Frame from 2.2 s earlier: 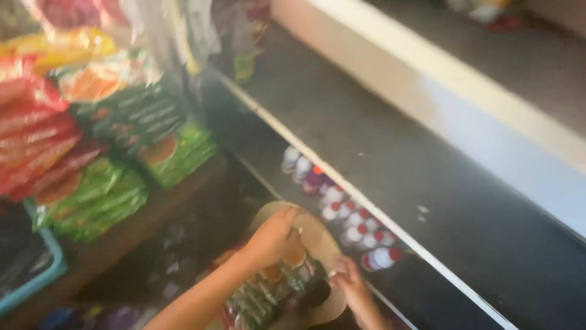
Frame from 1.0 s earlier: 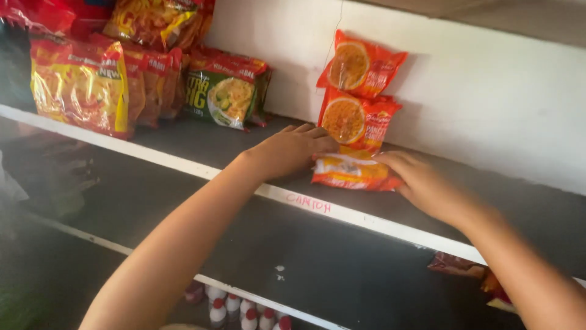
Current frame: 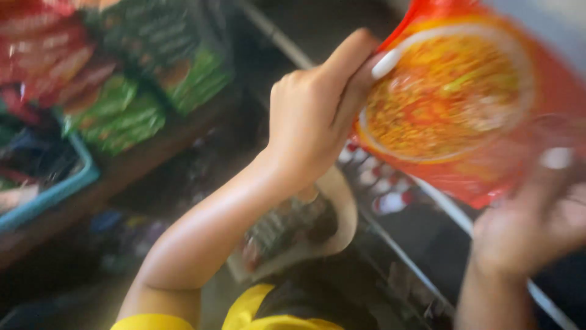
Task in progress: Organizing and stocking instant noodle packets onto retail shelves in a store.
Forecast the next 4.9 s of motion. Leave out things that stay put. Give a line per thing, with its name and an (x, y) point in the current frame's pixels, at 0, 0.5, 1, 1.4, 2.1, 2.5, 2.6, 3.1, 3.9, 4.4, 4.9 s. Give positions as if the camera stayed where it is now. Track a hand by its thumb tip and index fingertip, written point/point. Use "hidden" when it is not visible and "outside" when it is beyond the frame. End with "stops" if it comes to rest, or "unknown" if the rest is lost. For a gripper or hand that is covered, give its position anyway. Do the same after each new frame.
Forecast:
orange pancit canton noodle packet: (467, 105) (307, 193) (286, 236) (275, 205) (283, 188) (271, 166) (281, 173) stops
orange pancit canton noodle packet: outside outside outside outside outside outside outside outside outside outside (564, 1)
left hand: (376, 65)/(369, 61) (268, 182)/(266, 184) (255, 219)/(252, 222) (243, 191)/(244, 190) (264, 182)/(269, 167) (257, 160)/(263, 150) (260, 158)/(267, 151) (303, 98)/(325, 63) outside outside outside
right hand: (553, 151)/(560, 127) (345, 200)/(349, 197) (312, 233)/(316, 227) (302, 207)/(306, 203) (295, 199)/(302, 197) (294, 200)/(298, 195) (297, 196)/(302, 189) (363, 166)/(365, 150) outside outside outside

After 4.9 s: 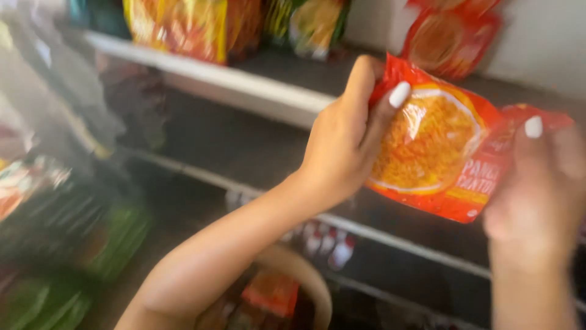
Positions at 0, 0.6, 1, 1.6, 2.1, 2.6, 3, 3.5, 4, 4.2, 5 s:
orange pancit canton noodle packet: (449, 147) (305, 256) (288, 294) (286, 301) (281, 274) (270, 279) stops
orange pancit canton noodle packet: outside outside outside outside outside outside outside outside outside outside (411, 114)
left hand: (399, 92)/(385, 78) (277, 231)/(274, 228) (262, 277)/(264, 274) (266, 281)/(263, 280) (257, 260)/(253, 251) (266, 208)/(262, 184) (321, 161)/(322, 121) outside outside outside (328, 82)/(321, 83)
right hand: (523, 125)/(513, 108) (331, 251)/(335, 247) (308, 293)/(312, 285) (298, 298)/(303, 294) (306, 290)/(309, 287) (347, 227)/(343, 218) (454, 180)/(451, 164) outside outside outside (485, 117)/(474, 110)

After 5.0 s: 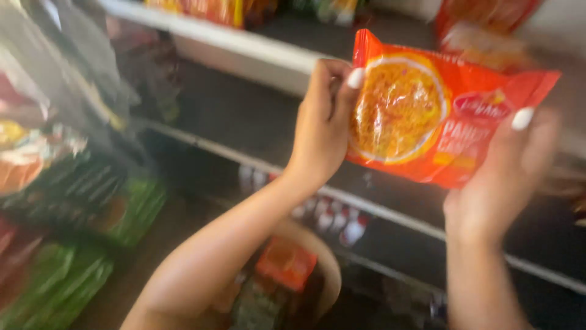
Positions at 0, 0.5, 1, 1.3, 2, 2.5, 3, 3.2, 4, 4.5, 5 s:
orange pancit canton noodle packet: (438, 115) (307, 241) (287, 278) (286, 283) (285, 261) (276, 281) stops
orange pancit canton noodle packet: (485, 48) (485, 48) (485, 48) (485, 48) (485, 48) (485, 48) (485, 48) (485, 48) (535, 52) (420, 133) (309, 223)
left hand: (356, 76)/(348, 77) (277, 218)/(274, 216) (263, 254)/(261, 252) (263, 259)/(261, 256) (266, 237)/(262, 229) (286, 197)/(282, 174) outside (519, 28)/outside (547, 45)/outside (338, 74)/(337, 55) (272, 191)/(270, 187)
right hand: (515, 124)/(504, 116) (338, 247)/(336, 248) (310, 280)/(308, 282) (309, 285)/(305, 291) (333, 271)/(333, 274) (434, 209)/(428, 200) outside outside outside (571, 121)/(515, 105) (345, 227)/(339, 222)

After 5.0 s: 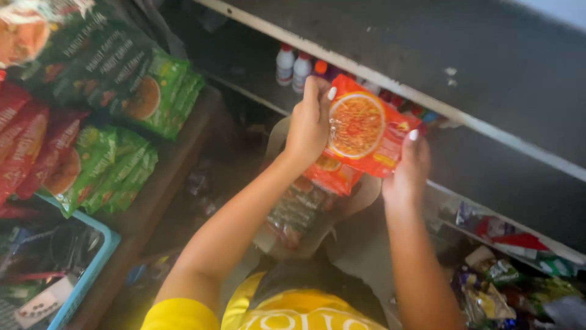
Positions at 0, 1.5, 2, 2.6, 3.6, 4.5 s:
orange pancit canton noodle packet: (369, 128) (335, 184) stops
orange pancit canton noodle packet: outside outside outside outside outside (433, 204)
left hand: (328, 92)/(325, 85) (339, 141)/(333, 130) outside unknown
right hand: (417, 135)/(407, 127) (405, 170)/(407, 169) outside unknown

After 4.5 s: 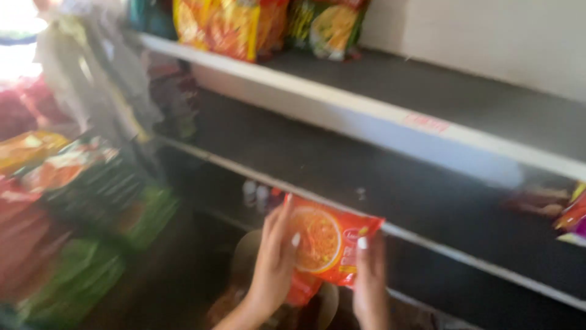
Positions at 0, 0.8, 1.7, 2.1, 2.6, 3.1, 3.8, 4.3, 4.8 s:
orange pancit canton noodle packet: (328, 242) (314, 268) (322, 237) (332, 241) stops
orange pancit canton noodle packet: hidden (84, 187) (84, 187) (84, 187) (84, 187) (84, 187) (100, 192) (328, 242) outside
left hand: (292, 243)/(288, 203) (284, 263)/(283, 260) (300, 226)/(298, 223) (291, 224)/(290, 223) (234, 238)/(224, 230) (30, 253)/(9, 238) (39, 240)/(23, 229) (291, 263)/(277, 226) outside
right hand: (369, 247)/(367, 231) (337, 265)/(333, 263) (345, 230)/(342, 233) (345, 228)/(346, 230) (299, 208)/(301, 198) (158, 178)/(149, 168) (147, 191)/(133, 177) (369, 252)/(359, 231) outside

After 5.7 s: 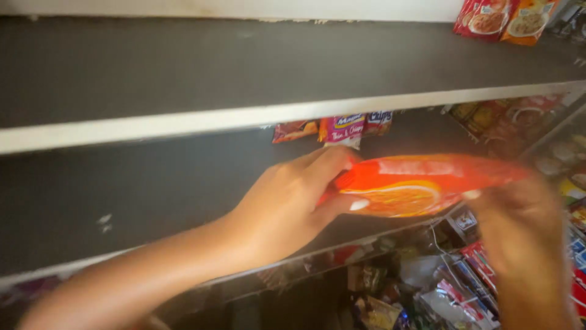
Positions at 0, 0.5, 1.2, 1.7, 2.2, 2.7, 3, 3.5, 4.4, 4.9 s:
orange pancit canton noodle packet: (421, 186) (435, 26) (401, 64) (387, 67) (437, 34) hidden hidden hidden hidden hidden
left hand: (356, 202)/(349, 168) (399, 32)/outside (376, 50)/(377, 37) (370, 62)/(377, 50) outside outside outside unknown

